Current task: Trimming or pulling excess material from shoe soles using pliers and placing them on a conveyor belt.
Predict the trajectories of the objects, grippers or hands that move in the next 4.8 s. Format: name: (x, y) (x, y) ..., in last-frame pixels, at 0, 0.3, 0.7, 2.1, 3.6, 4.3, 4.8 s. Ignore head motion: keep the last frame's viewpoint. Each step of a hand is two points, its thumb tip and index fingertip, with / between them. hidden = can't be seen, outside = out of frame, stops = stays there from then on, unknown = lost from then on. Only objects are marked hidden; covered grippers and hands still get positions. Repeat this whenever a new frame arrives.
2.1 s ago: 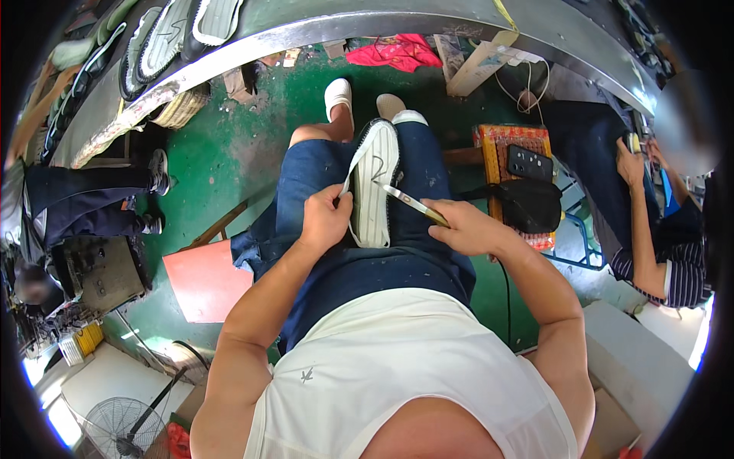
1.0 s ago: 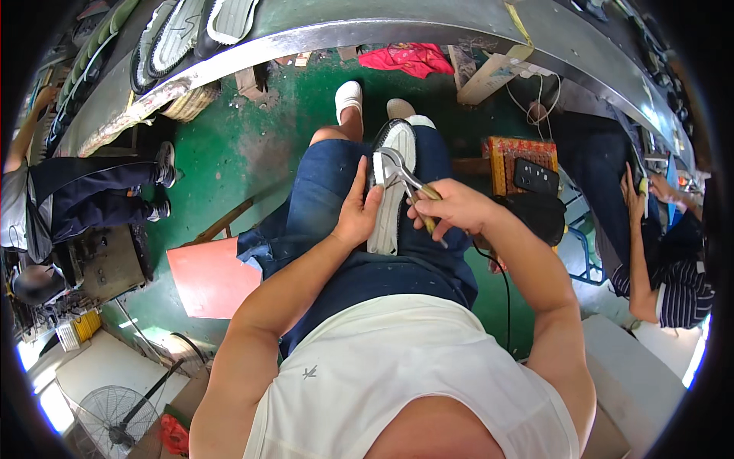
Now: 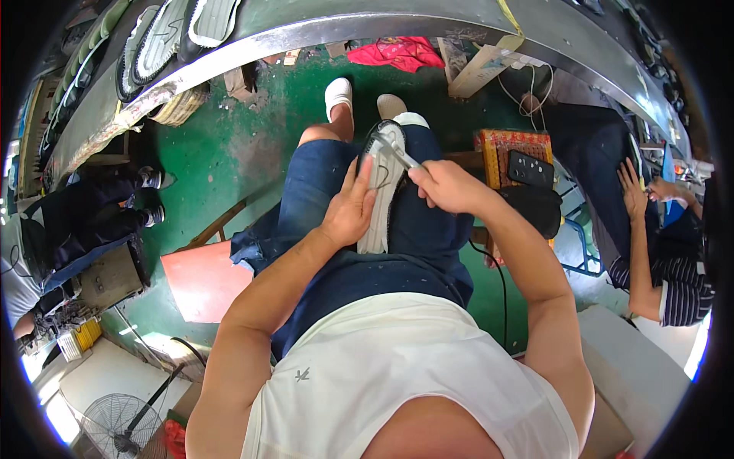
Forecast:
metal lasting pliers: (404, 158) (404, 187) (399, 210) (423, 202) stops
black shoe with white bottom: (381, 187) (380, 189) (377, 187) (326, 16) outside outside outside
left hand: (377, 193)/(375, 160) (380, 197)/(350, 159) (378, 227)/(348, 171) (295, 28)/(323, 10) outside outside (379, 57)/outside
right hand: (409, 171)/(422, 189) (405, 199)/(420, 197) (407, 227)/(421, 222) (362, 72)/outside outside outside (364, 14)/outside

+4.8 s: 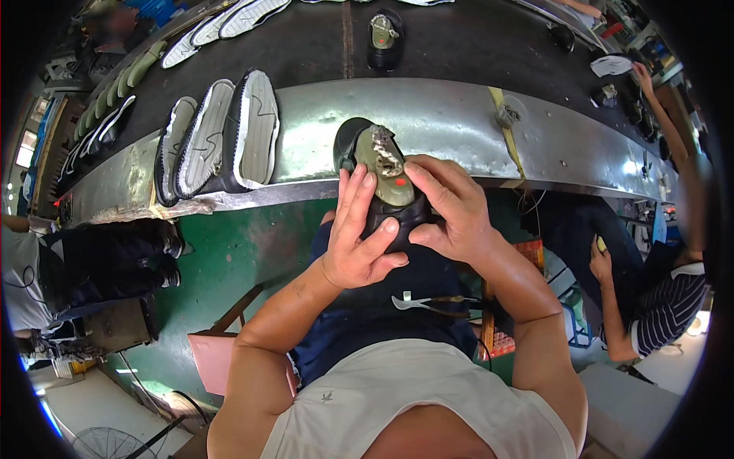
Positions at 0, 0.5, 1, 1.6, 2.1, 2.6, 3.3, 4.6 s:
metal lasting pliers: (427, 304) (427, 304) (427, 304) (424, 322) (430, 297) (438, 244) (403, 291) (410, 259)
black shoe on green last: (382, 178) (378, 187) (451, 35) (513, 133) stops
black shoe with white bottom: (251, 131) (251, 131) (253, 130) (222, 254) (373, 311) (378, 314) (374, 310) (377, 304)
left hand: (406, 264)/(400, 220) (415, 266)/(385, 202) (261, 174)/(221, 158) (247, 285)/(138, 250) (377, 281)/(369, 250) (375, 282)/(377, 260) (365, 278)/(363, 254) (364, 307)/(376, 274)
right hand: (400, 236)/(404, 165) (391, 240)/(409, 163) (452, 45)/(476, 29) (434, 341)/(438, 320) (430, 335)/(425, 330) (426, 286)/(415, 280) (399, 319)/(396, 321) (383, 299)/(405, 281)

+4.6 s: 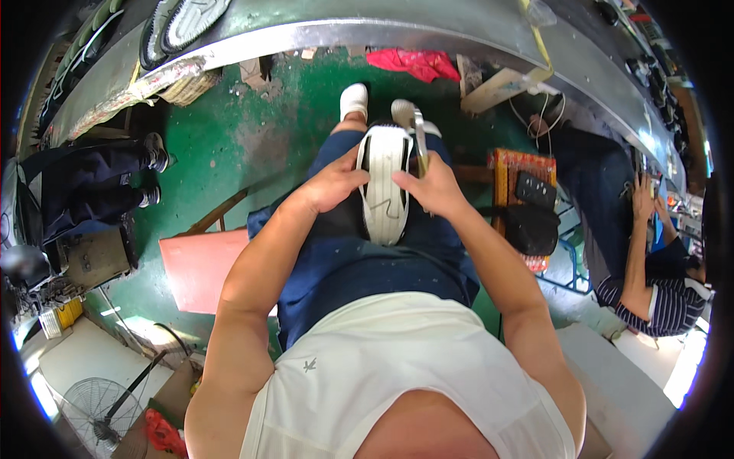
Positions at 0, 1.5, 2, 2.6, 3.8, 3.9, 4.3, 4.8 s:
metal lasting pliers: (421, 149) (427, 179) (436, 162) (467, 190) (447, 208) (453, 210) (437, 204) (439, 205)
black shoe with white bottom: (385, 184) (402, 184) (414, 182) (415, 169) (419, 193) (425, 196) (407, 190) (407, 187)
left hand: (370, 183)/(386, 149) (381, 177)/(381, 160) (406, 198)/(415, 167) (382, 211)/(385, 154) (409, 196)/(393, 202) (415, 205)/(404, 211) (396, 192)/(393, 170) (408, 202)/(392, 156)
right hand: (393, 177)/(417, 165) (437, 200)/(443, 181) (433, 178)/(443, 179) (465, 200)/(456, 208) (457, 236)/(455, 224) (460, 227)/(460, 218) (444, 225)/(449, 218) (440, 229)/(444, 222)

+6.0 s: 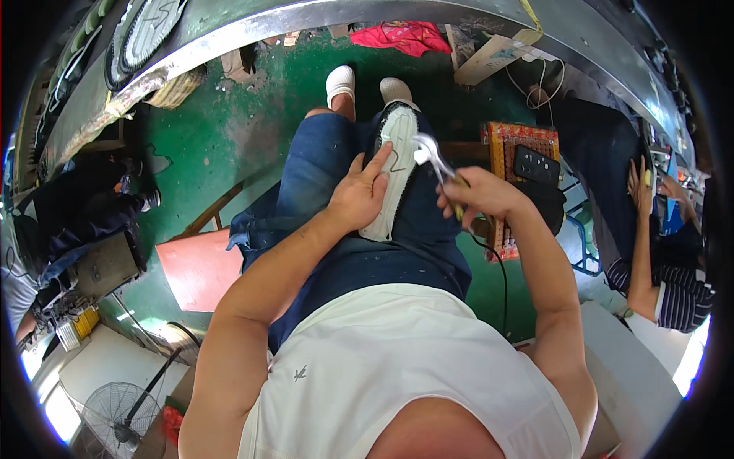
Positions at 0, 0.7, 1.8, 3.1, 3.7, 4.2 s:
metal lasting pliers: (443, 172) (410, 180) (414, 227) (432, 87) stops
black shoe with white bottom: (390, 172) (396, 175) (351, 44) outside stops
left hand: (384, 177)/(388, 143) (388, 207)/(365, 160) (297, 30)/(368, 28) outside outside outside
right hand: (441, 187)/(439, 195) (417, 193)/(432, 196) (427, 241)/(440, 221) (570, 38)/(575, 28) (567, 40)/(572, 33) (564, 41)/(566, 29)

